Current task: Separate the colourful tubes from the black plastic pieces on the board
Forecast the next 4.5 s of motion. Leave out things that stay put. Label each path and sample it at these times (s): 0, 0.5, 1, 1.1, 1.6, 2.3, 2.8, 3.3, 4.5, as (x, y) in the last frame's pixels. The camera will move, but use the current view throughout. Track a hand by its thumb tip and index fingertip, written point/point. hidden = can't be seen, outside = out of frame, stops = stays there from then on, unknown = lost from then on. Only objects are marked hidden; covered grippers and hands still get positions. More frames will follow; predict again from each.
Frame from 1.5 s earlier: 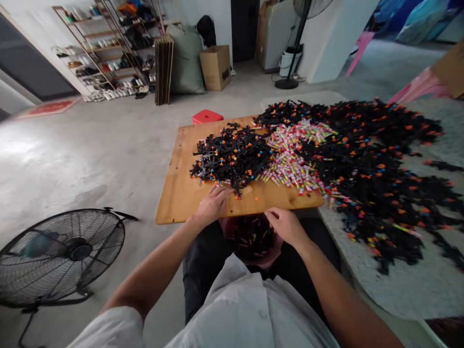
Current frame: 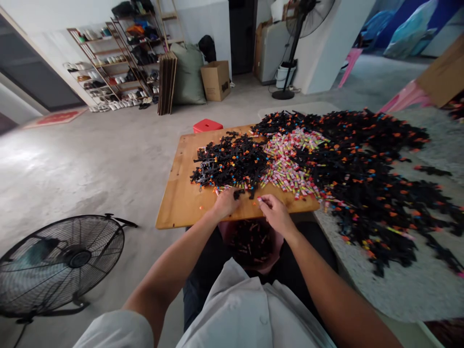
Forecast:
black plastic piece: hidden (246, 201) (248, 204) (249, 205) (251, 213) hidden hidden hidden hidden
pink and yellow tube: (260, 200) (259, 201) (262, 203) (263, 204) (261, 210) hidden hidden hidden hidden
black plastic piece: hidden hidden hidden hidden hidden (236, 193) (235, 195) (242, 195) (251, 207)
pink and yellow tube: hidden hidden hidden hidden hidden hidden hidden (271, 188) (264, 210)
right hand: (258, 201)/(259, 201) (260, 201)/(257, 201) (264, 200)/(261, 202) (264, 200)/(262, 203) (263, 206)/(261, 210) (270, 184)/(272, 181) (271, 185)/(273, 183) (263, 188)/(265, 191) (262, 215)/(268, 223)

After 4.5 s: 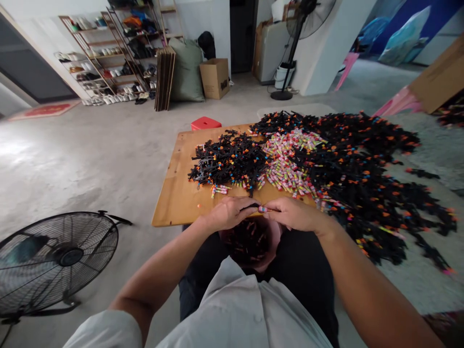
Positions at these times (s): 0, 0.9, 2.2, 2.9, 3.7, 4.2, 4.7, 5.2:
black plastic piece: (250, 206) (253, 215) hidden hidden hidden hidden hidden hidden
black plastic piece: hidden hidden (244, 185) (236, 195) (260, 208) (244, 198) (243, 200) (244, 202)
pink and yellow tube: hidden hidden hidden (261, 183) (259, 188) (257, 192) (254, 194) (254, 197)
left hand: (256, 210)/(262, 208) (259, 219)/(257, 224) (249, 192)/(244, 186) (242, 201)/(236, 201) (260, 212)/(263, 209) (254, 203)/(253, 198) (251, 203)/(249, 205) (250, 204)/(244, 205)

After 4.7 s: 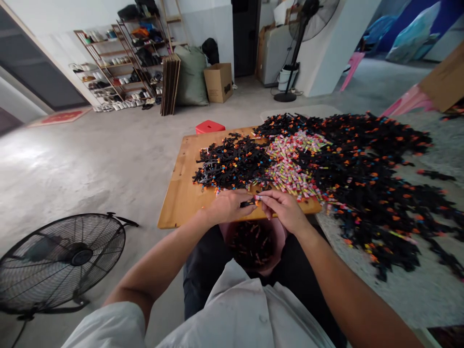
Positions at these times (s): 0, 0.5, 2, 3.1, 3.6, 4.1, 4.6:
black plastic piece: (247, 203) (247, 205) (251, 208) (247, 211) (250, 219) hidden hidden
pink and yellow tube: (258, 197) (257, 200) (265, 203) (261, 207) (258, 219) hidden hidden
left hand: (255, 206)/(253, 207) (254, 207)/(248, 207) (255, 214)/(255, 209) (255, 212)/(252, 219) (258, 219)/(251, 228) (242, 205)/(244, 206) (266, 197)/(263, 190)
right hand: (261, 197)/(257, 198) (260, 200)/(256, 200) (267, 204)/(262, 204) (265, 208)/(261, 207) (261, 217)/(258, 219) (276, 200)/(276, 207) (280, 190)/(280, 185)

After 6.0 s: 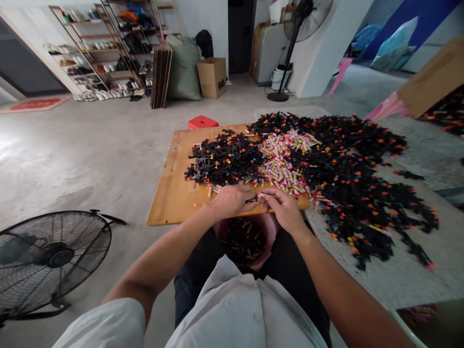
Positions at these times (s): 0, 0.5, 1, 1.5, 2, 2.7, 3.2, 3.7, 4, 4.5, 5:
black plastic piece: hidden hidden hidden hidden hidden (259, 172) (251, 178) (250, 181) (250, 181) (249, 184) hidden
left hand: (258, 202)/(251, 204) (257, 207)/(253, 206) (240, 198)/(242, 199) (224, 187)/(225, 185) (239, 182)/(237, 177) (267, 180)/(262, 178) (265, 167)/(254, 172) (263, 169)/(254, 174) (263, 169)/(254, 175) (259, 175)/(253, 179) (242, 186)/(245, 186)
right hand: (263, 195)/(261, 194) (263, 202)/(259, 202) (271, 196)/(268, 201) (260, 186)/(265, 186) (266, 199)/(267, 202) (271, 201)/(273, 204) (263, 199)/(262, 194) (266, 199)/(262, 195) (268, 199)/(262, 196) (259, 202)/(254, 206) (279, 201)/(277, 205)

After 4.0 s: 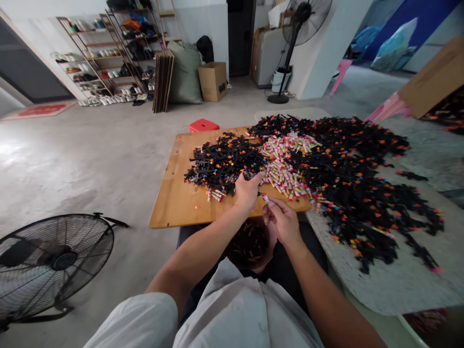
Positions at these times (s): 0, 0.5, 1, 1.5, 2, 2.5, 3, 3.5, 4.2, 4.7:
black plastic piece: hidden hidden hidden (240, 174) (246, 183) (258, 189) (263, 194) (262, 204) hidden hidden
pink and yellow tube: hidden hidden hidden (283, 192) (260, 196) (275, 185) (274, 192) (270, 205) hidden hidden
left hand: (263, 172)/(255, 177) (260, 178)/(254, 181) (243, 188)/(246, 188) (243, 178)/(244, 173) (250, 172)/(247, 177) (267, 197)/(269, 191) (267, 203)/(268, 193) (268, 209)/(264, 204) (241, 190)/(240, 185) (247, 185)/(239, 180)
right hand: (269, 202)/(263, 198) (259, 204)/(255, 208) (280, 203)/(278, 208) (279, 193)/(280, 193) (260, 198)/(259, 197) (280, 187)/(276, 185) (276, 194)/(270, 194) (275, 207)/(266, 203) (291, 197)/(286, 193) (275, 192)/(275, 191)

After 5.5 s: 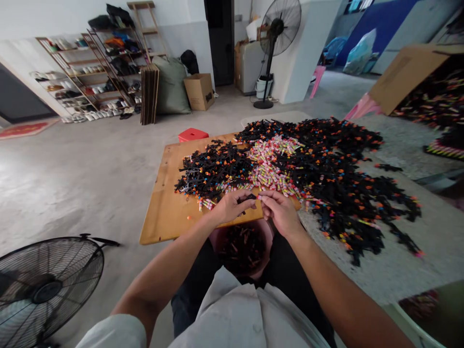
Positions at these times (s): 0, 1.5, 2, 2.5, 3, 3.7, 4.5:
black plastic piece: hidden hidden (241, 180) (239, 185) (246, 200) (250, 206) hidden
pink and yellow tube: hidden hidden (263, 193) (260, 201) (262, 199) (263, 203) hidden
left hand: (257, 201)/(255, 202) (229, 196)/(231, 196) (245, 186)/(242, 181) (246, 191)/(240, 184) (258, 210)/(254, 202) (260, 216)/(261, 210) (218, 192)/(219, 193)
right hand: (261, 198)/(260, 197) (263, 210)/(261, 211) (265, 196)/(267, 195) (260, 203)/(262, 203) (265, 198)/(261, 198) (267, 200)/(263, 201) (260, 207)/(256, 206)

